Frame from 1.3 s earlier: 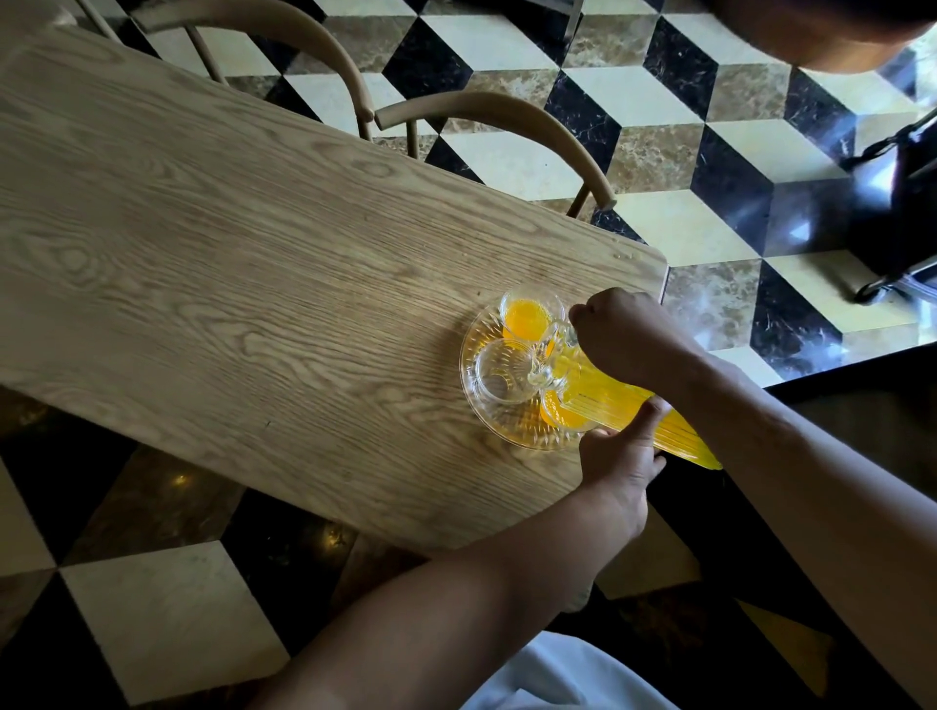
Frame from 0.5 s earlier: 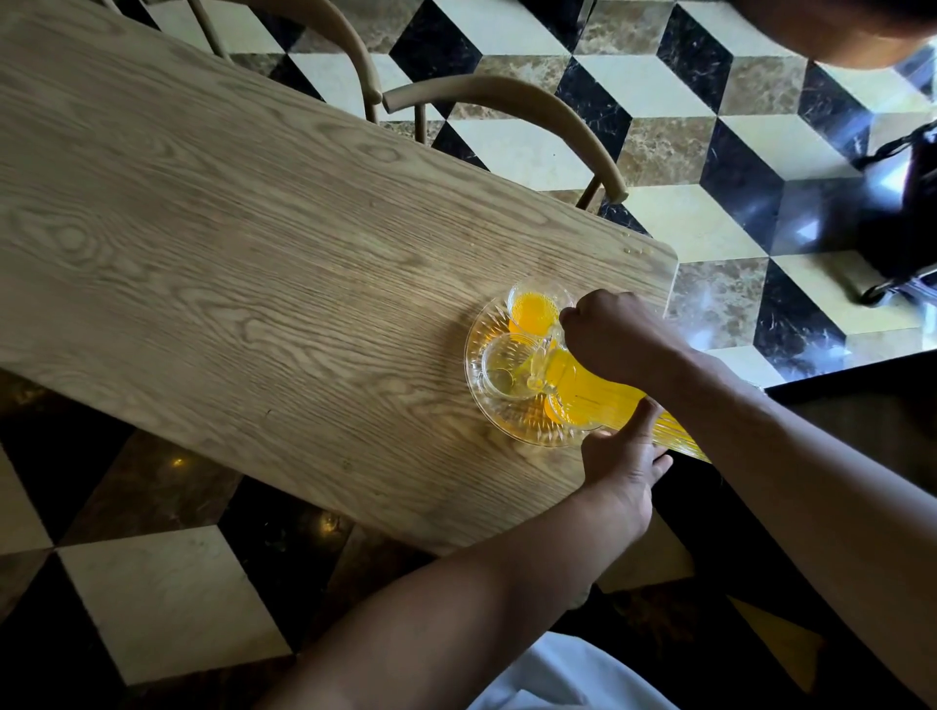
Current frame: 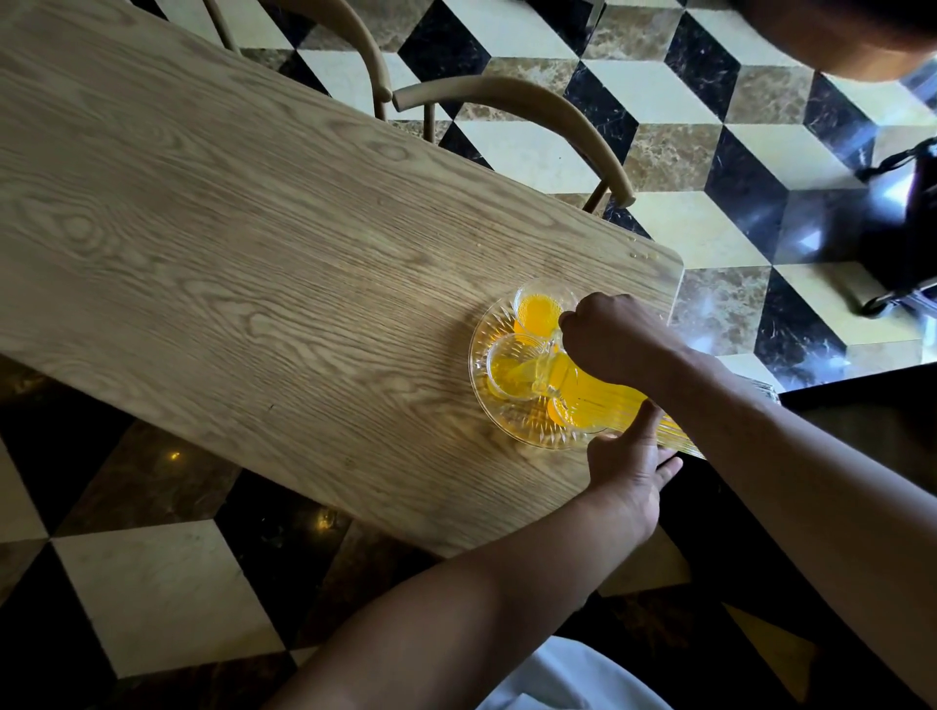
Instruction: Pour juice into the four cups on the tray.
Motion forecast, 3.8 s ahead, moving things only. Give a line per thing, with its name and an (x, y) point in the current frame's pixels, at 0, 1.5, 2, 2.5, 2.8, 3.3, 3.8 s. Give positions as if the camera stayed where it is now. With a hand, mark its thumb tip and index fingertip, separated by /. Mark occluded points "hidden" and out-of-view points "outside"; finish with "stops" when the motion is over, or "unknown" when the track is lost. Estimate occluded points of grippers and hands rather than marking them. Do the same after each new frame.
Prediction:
ribbed glass pitcher: (632, 398) hidden (629, 372) (637, 393) (653, 413) (658, 492) (509, 482)

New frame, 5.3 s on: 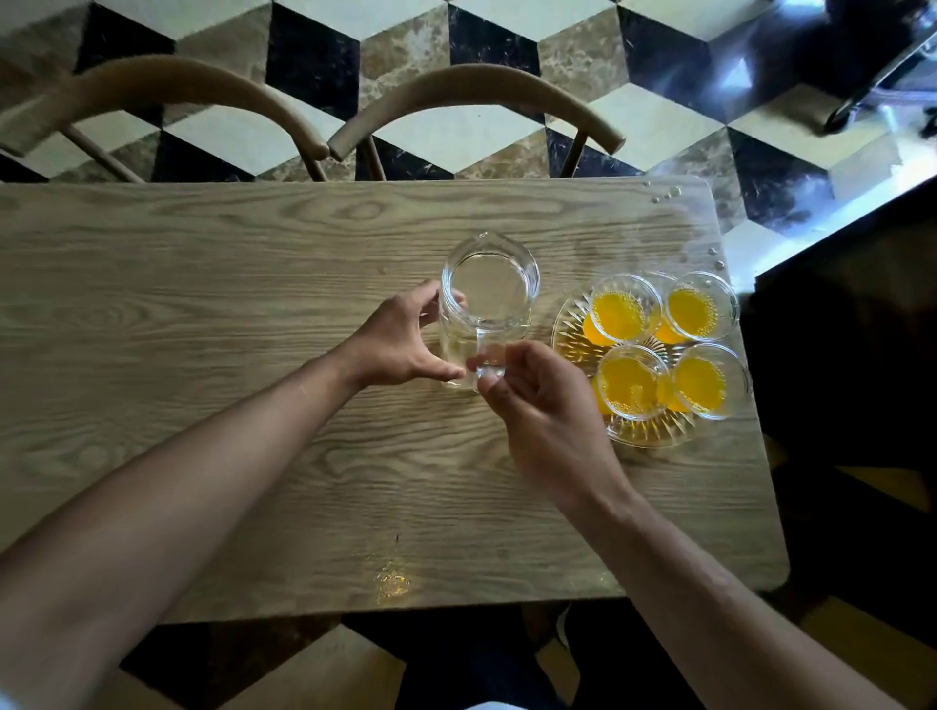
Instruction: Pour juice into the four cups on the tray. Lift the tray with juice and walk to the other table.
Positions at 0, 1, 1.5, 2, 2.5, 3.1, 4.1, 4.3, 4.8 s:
clear plastic cup: (694, 309) (694, 309) (694, 309) (694, 309) (694, 309) (694, 309) (695, 307) (694, 307) (712, 312)
left hand: (453, 381)/(459, 309) (458, 391)/(445, 287) (454, 424)/(408, 338) (572, 512)/(547, 462) (547, 429)/(537, 403) (528, 368)/(520, 356) (540, 368)/(534, 352) (539, 368)/(536, 352) (542, 371)/(550, 352)
right hand: (485, 378)/(479, 362) (503, 406)/(501, 349) (664, 416)/(668, 361) (834, 460)/(822, 414) (777, 409)/(773, 387) (724, 358)/(728, 354) (714, 350)/(716, 364) (712, 351)/(715, 365) (728, 357)/(730, 372)

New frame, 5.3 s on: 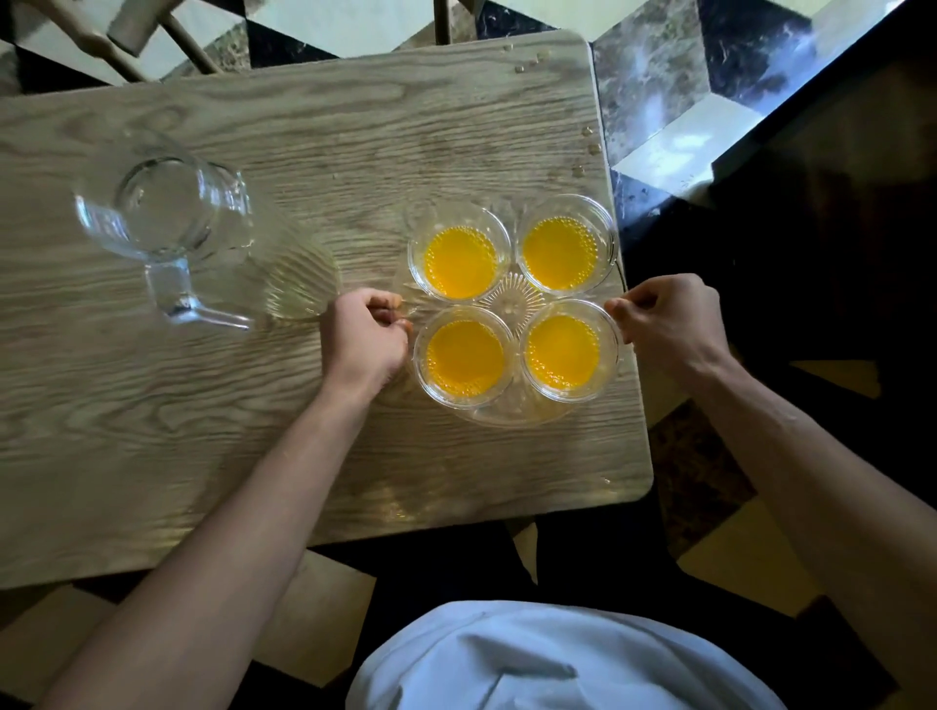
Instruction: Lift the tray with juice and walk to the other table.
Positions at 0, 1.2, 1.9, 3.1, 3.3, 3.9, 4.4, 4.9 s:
round glass tray: (511, 309) (430, 524) outside outside outside outside outside outside
clear plastic cup: (460, 255) (339, 567) outside outside outside outside outside outside
clear plastic cup: (564, 247) (426, 492) outside outside outside outside outside outside
clear plastic cup: (466, 356) (422, 634) outside outside outside outside outside outside
clear plastic cup: (568, 350) (512, 573) outside outside outside outside outside outside
left hand: (405, 325)/(403, 303) (339, 612)/(336, 603) outside outside outside outside outside outside
right hand: (608, 301)/(612, 313) (505, 434)/(524, 447) (226, 590)/(246, 586) outside outside outside outside outside

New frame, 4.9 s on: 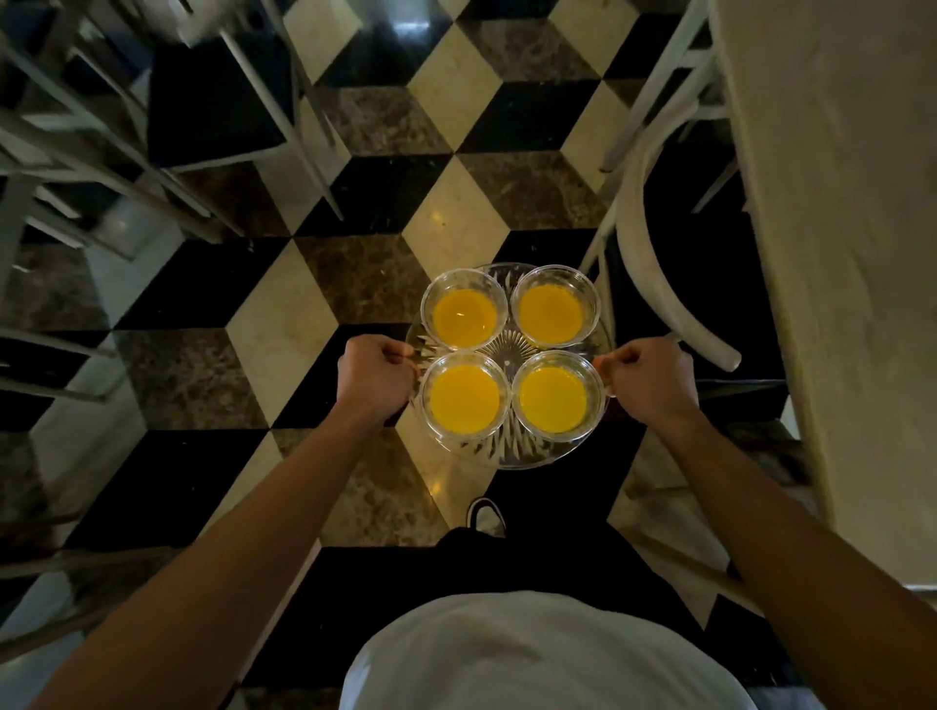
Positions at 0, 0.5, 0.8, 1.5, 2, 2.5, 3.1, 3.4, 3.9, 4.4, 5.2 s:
round glass tray: (508, 365) (502, 239) (509, 164) (504, 55) outside outside outside outside outside outside outside
clear plastic cup: (464, 312) (457, 190) (463, 117) (467, 10) outside outside outside outside outside outside outside
clear plastic cup: (553, 309) (541, 180) (543, 105) (540, 2) outside outside outside outside outside outside outside
clear plastic cup: (464, 397) (463, 270) (471, 194) (468, 81) outside outside outside outside outside outside outside
clear plastic cup: (556, 397) (549, 262) (554, 184) (543, 75) outside outside outside outside outside outside outside
left hand: (404, 372)/(410, 358) (415, 250)/(415, 236) (425, 185)/(425, 173) (428, 63)/(428, 53) outside outside outside outside outside outside outside
right hand: (597, 357)/(601, 370) (586, 214)/(590, 229) (590, 139)/(594, 153) (577, 38)/(580, 52) outside outside outside outside outside outside outside

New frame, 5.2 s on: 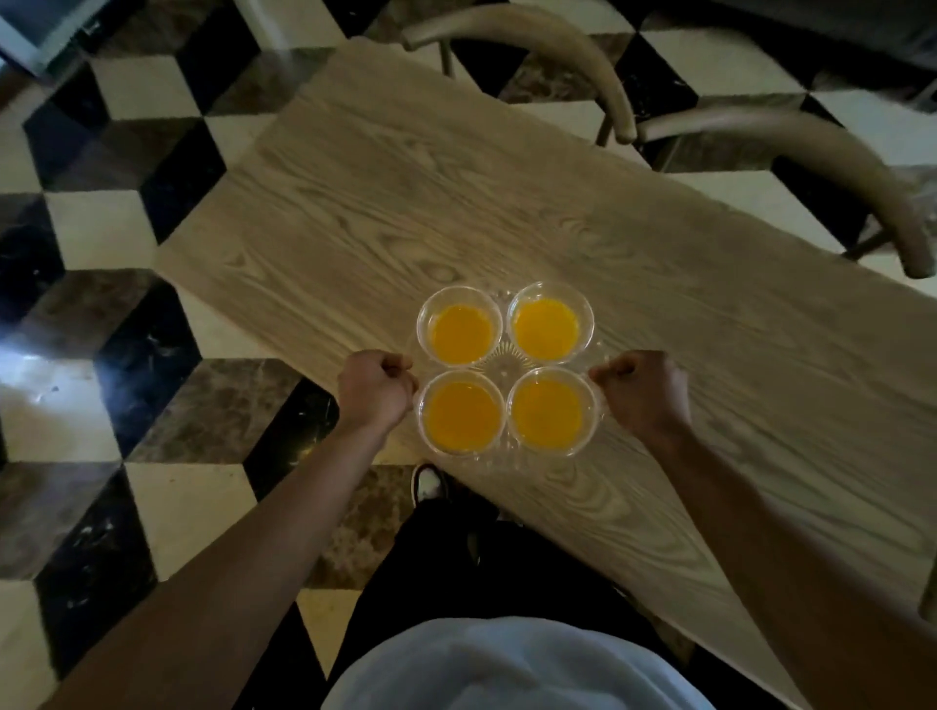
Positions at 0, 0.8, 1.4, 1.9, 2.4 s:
round glass tray: (505, 376) (537, 317) (530, 306) stops
clear plastic cup: (460, 328) (524, 264) (522, 257) stops
clear plastic cup: (549, 325) (596, 298) (586, 292) stops
clear plastic cup: (461, 414) (483, 328) (481, 313) stops
clear plastic cup: (552, 411) (555, 366) (543, 353) stops
left hand: (404, 379)/(408, 367) (453, 281)/(465, 276) (452, 268)/(471, 262) stops
right hand: (593, 369)/(598, 376) (611, 354)/(607, 363) (596, 346)/(596, 357) (597, 340)/(594, 355) (595, 342)/(592, 350)

